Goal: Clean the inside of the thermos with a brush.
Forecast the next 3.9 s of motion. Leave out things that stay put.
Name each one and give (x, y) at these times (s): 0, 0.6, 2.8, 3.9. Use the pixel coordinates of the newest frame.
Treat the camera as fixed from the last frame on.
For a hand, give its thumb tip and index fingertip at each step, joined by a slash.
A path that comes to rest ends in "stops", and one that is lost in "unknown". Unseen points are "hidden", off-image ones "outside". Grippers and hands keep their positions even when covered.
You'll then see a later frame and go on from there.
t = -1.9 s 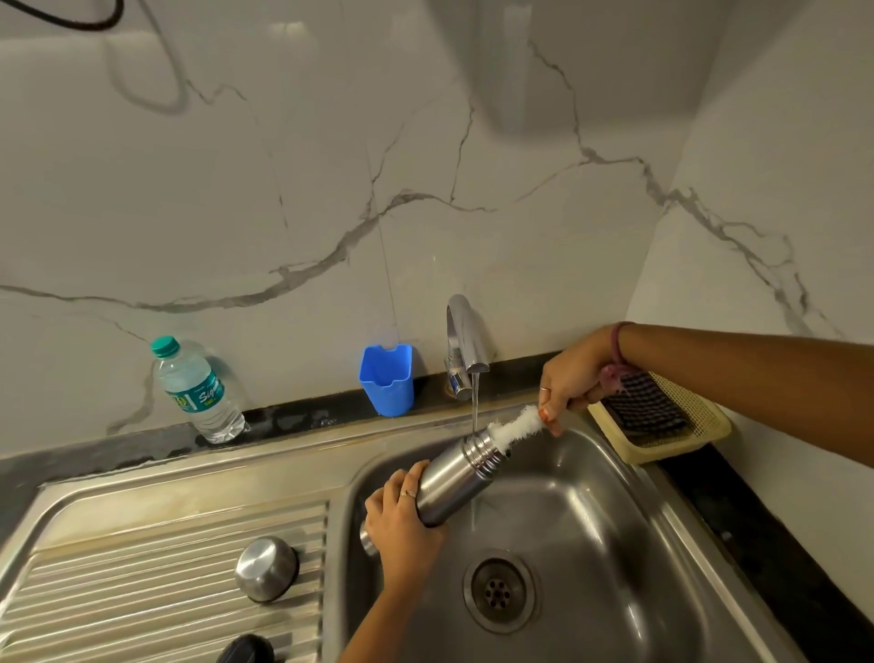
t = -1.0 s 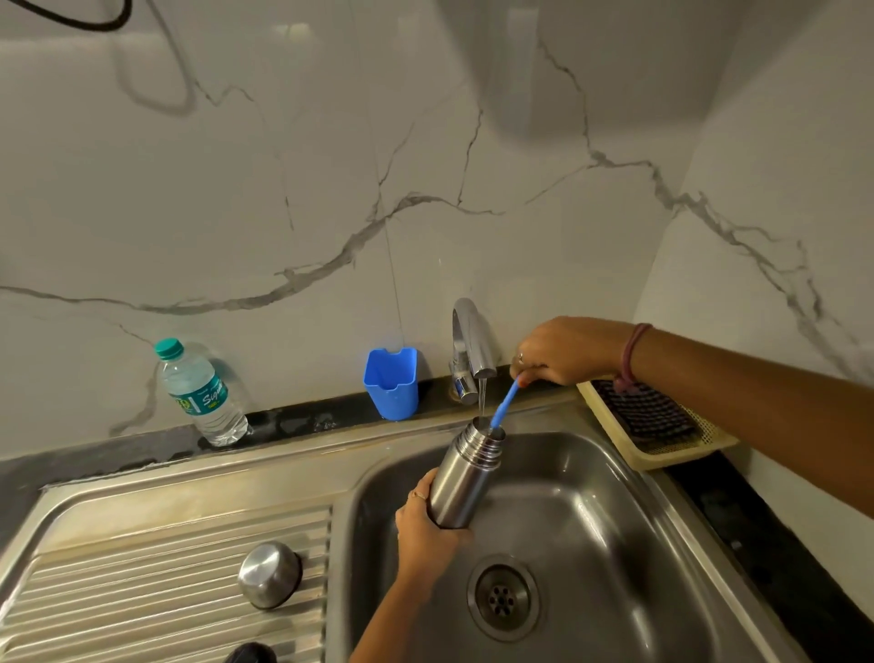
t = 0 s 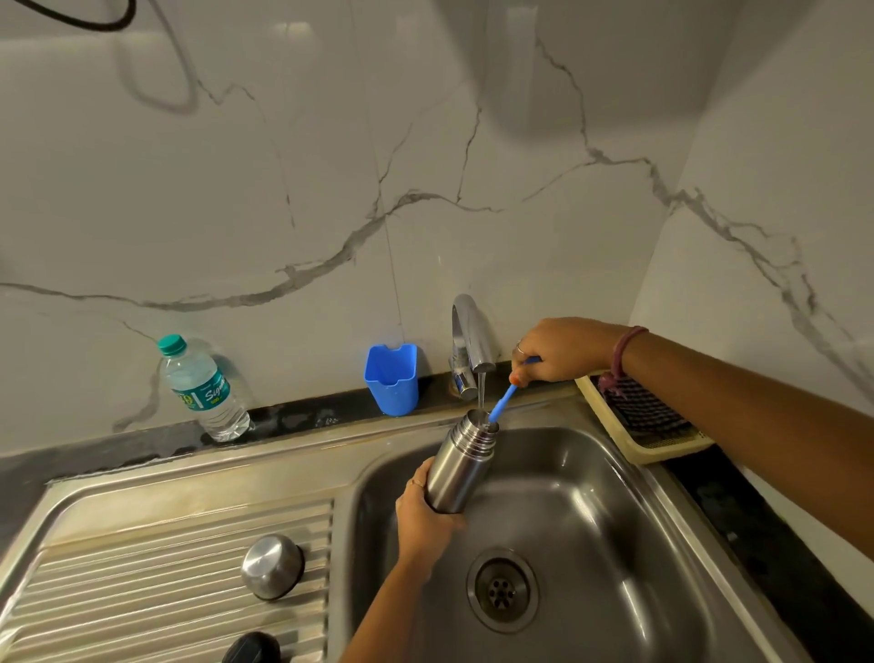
stainless steel thermos: (460, 462) (462, 459) (459, 462) (510, 522)
blue and white bottle brush: (500, 406) (500, 402) (504, 407) (558, 466)
left hand: (468, 524)/(431, 460) (469, 518)/(432, 454) (465, 520)/(428, 456) (513, 594)/(483, 509)
right hand: (510, 374)/(520, 384) (514, 373)/(510, 374) (510, 394)/(480, 362) (504, 539)/(523, 488)

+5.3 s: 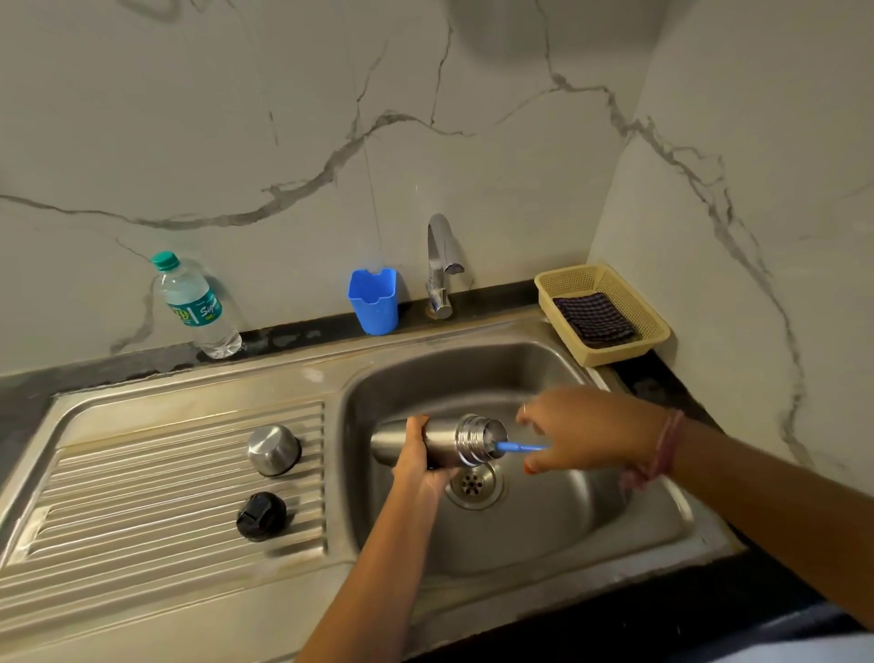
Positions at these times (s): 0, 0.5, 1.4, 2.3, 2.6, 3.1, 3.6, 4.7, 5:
stainless steel thermos: (437, 442) (436, 433) (427, 425) (440, 422) (451, 421) (444, 420) (444, 435) (447, 434) (451, 432)
blue and white bottle brush: (511, 447) (510, 459) (497, 453) (514, 461) (538, 445) (540, 454) (542, 466) (532, 460) (545, 449)
left hand: (437, 414)/(430, 430) (432, 399)/(427, 422) (428, 396)/(414, 416) (442, 397)/(448, 415) (451, 400)/(455, 413) (447, 401)/(450, 411) (442, 402)/(453, 421) (447, 408)/(454, 422) (452, 415)/(454, 429)
right hand: (520, 460)/(522, 428) (529, 461)/(521, 485) (525, 454)/(514, 444) (529, 461)/(520, 483) (556, 452)/(549, 440) (561, 456)/(562, 477) (558, 468)/(561, 468) (542, 457)/(548, 478) (557, 446)/(573, 458)

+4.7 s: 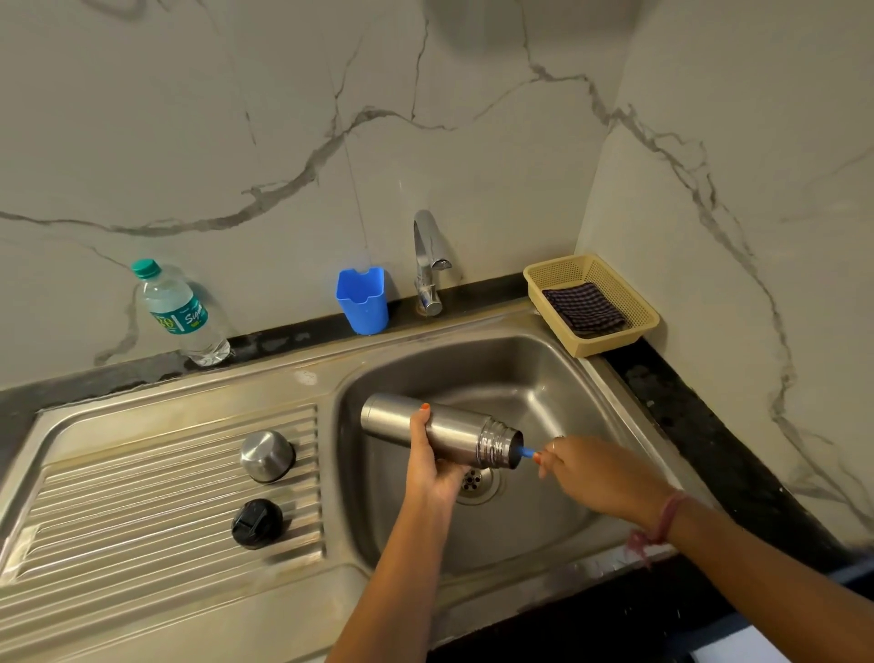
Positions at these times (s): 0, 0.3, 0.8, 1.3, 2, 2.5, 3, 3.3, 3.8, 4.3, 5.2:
stainless steel thermos: (441, 431) (445, 428) (435, 427) (435, 431) (423, 420) (431, 424) (423, 429) (435, 430) (432, 430) (437, 424) (447, 424)
blue and white bottle brush: (527, 452) (539, 441) (528, 443) (518, 441) (506, 435) (518, 448) (512, 448) (513, 459) (520, 455) (515, 468) (537, 458)
left hand: (440, 405)/(448, 418) (445, 412)/(448, 425) (438, 406)/(441, 420) (440, 403)/(448, 417) (421, 390)/(436, 403) (437, 414)/(441, 417) (431, 402)/(437, 415) (448, 411)/(447, 421) (449, 408)/(449, 422) (449, 405)/(449, 418) (455, 416)/(447, 420)
right hand: (536, 449)/(543, 470) (552, 438)/(568, 448) (542, 436)/(557, 449) (529, 433)/(547, 447) (512, 436)/(528, 436) (530, 436)/(541, 477) (530, 450)/(558, 472) (523, 454)/(533, 484) (543, 477)/(551, 475) (530, 467)/(518, 495) (555, 469)/(553, 464)

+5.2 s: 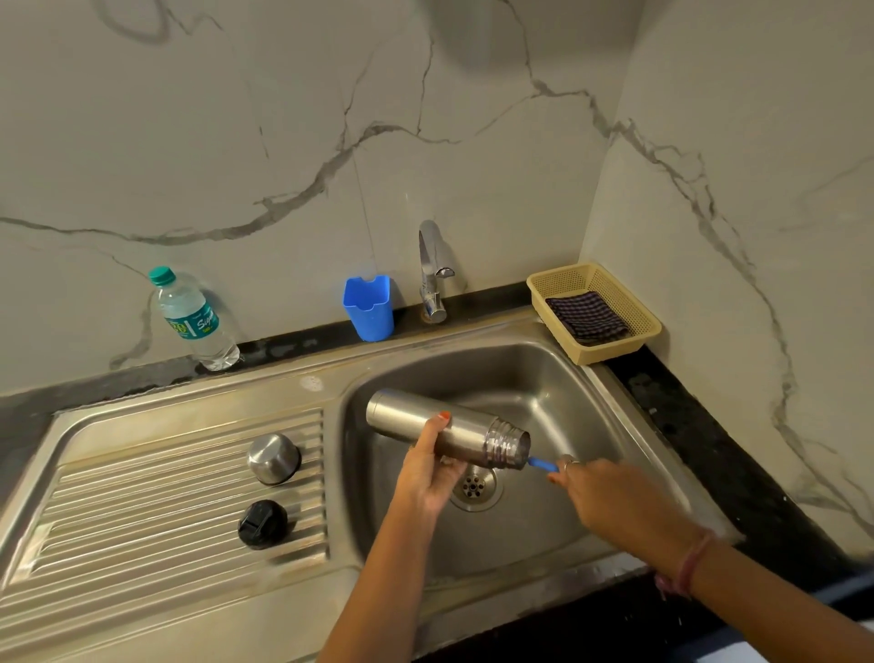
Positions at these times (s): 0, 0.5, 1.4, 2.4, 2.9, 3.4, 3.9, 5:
stainless steel thermos: (449, 429) (434, 430) (438, 429) (441, 432) (439, 428) (442, 434) (440, 433) (430, 444)
blue and white bottle brush: (538, 463) (532, 470) (537, 459) (522, 468) (526, 466) (524, 461) (522, 472) (525, 460)
left hand: (457, 421)/(450, 426) (438, 405)/(443, 417) (432, 410)/(432, 416) (433, 405)/(441, 418) (439, 402)/(441, 414) (438, 405)/(443, 423) (439, 409)/(442, 421) (435, 423)/(439, 433)
right hand: (556, 474)/(555, 469) (549, 473)/(554, 499) (557, 465)/(554, 471) (535, 466)/(536, 498) (542, 463)/(540, 494) (581, 509)/(549, 468) (533, 471)/(532, 492) (585, 498)/(565, 468)

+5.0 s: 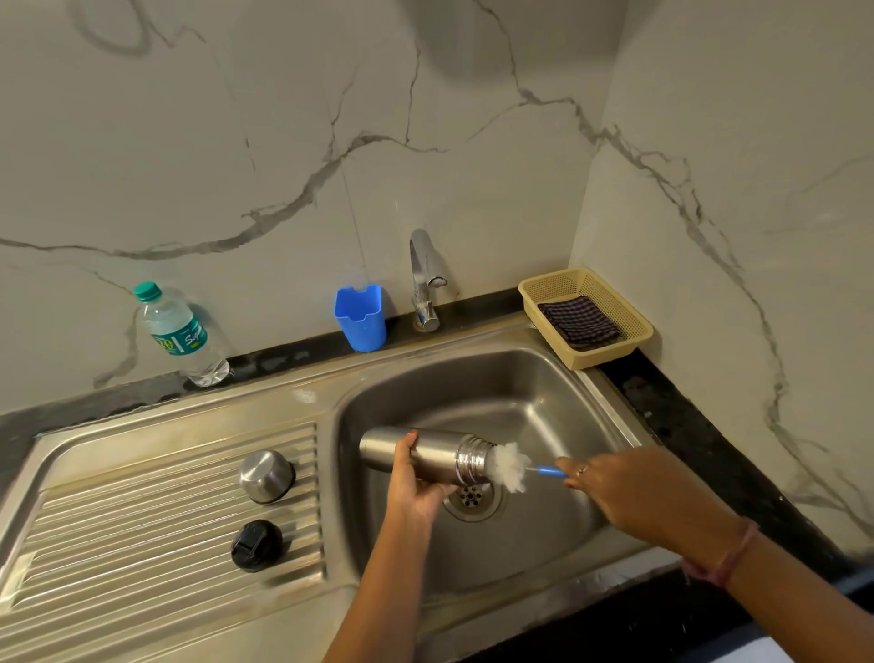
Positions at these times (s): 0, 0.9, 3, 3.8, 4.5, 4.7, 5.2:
stainless steel thermos: (427, 455) (450, 458) hidden (452, 449) (437, 436) (435, 435) (414, 419)
blue and white bottle brush: (524, 469) (551, 477) hidden (646, 385) (595, 390) (595, 386) (576, 396)
left hand: (432, 433)/(436, 443) (452, 422)/(454, 447) unknown
right hand: (586, 505)/(564, 476) (635, 500)/(573, 462) unknown

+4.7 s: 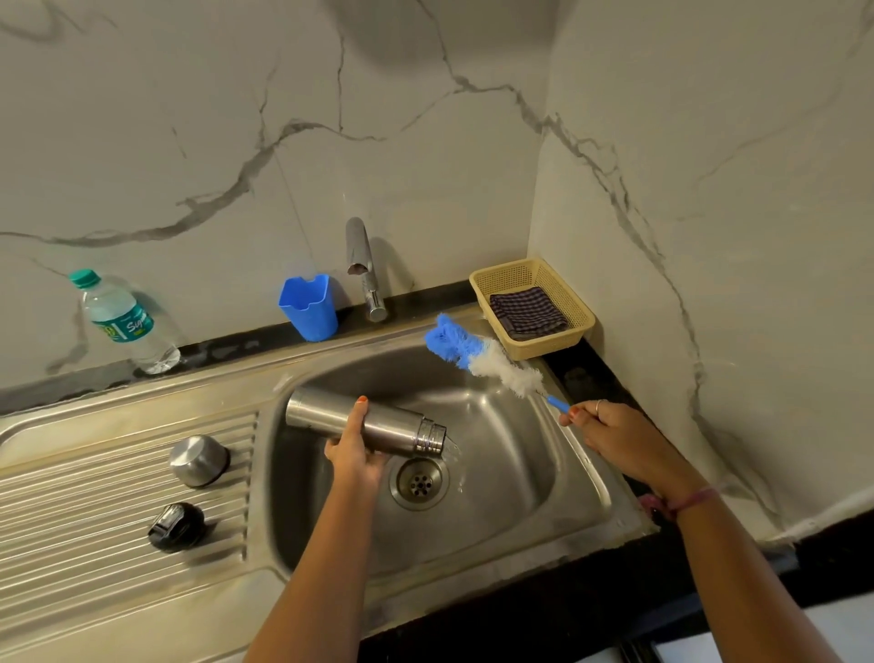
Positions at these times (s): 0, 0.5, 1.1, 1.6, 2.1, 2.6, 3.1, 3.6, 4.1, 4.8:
stainless steel thermos: (369, 424) (346, 407) (347, 420) (352, 423) (377, 381) (389, 359) (390, 356) (382, 366) (378, 361) (378, 360)
blue and white bottle brush: (515, 375) (498, 385) (480, 371) (466, 392) (470, 389) (478, 386) (480, 395) (474, 398) (466, 409) (468, 407)
left hand: (372, 405)/(349, 428) (366, 397)/(314, 406) (378, 436)/(327, 394) (378, 425)/(338, 388) (397, 393)/(367, 323) (407, 367)/(374, 296) (407, 362)/(369, 290) (398, 379)/(376, 311) (395, 373)/(354, 301) (395, 375)/(358, 297)
right hand: (572, 408)/(559, 426) (554, 422)/(543, 436) (530, 432)/(519, 426) (493, 437)/(486, 440) (483, 432)/(483, 438) (488, 424)/(481, 436) (490, 431)/(483, 442) (484, 434)/(477, 445) (478, 445)/(471, 456) (486, 438)/(479, 453)

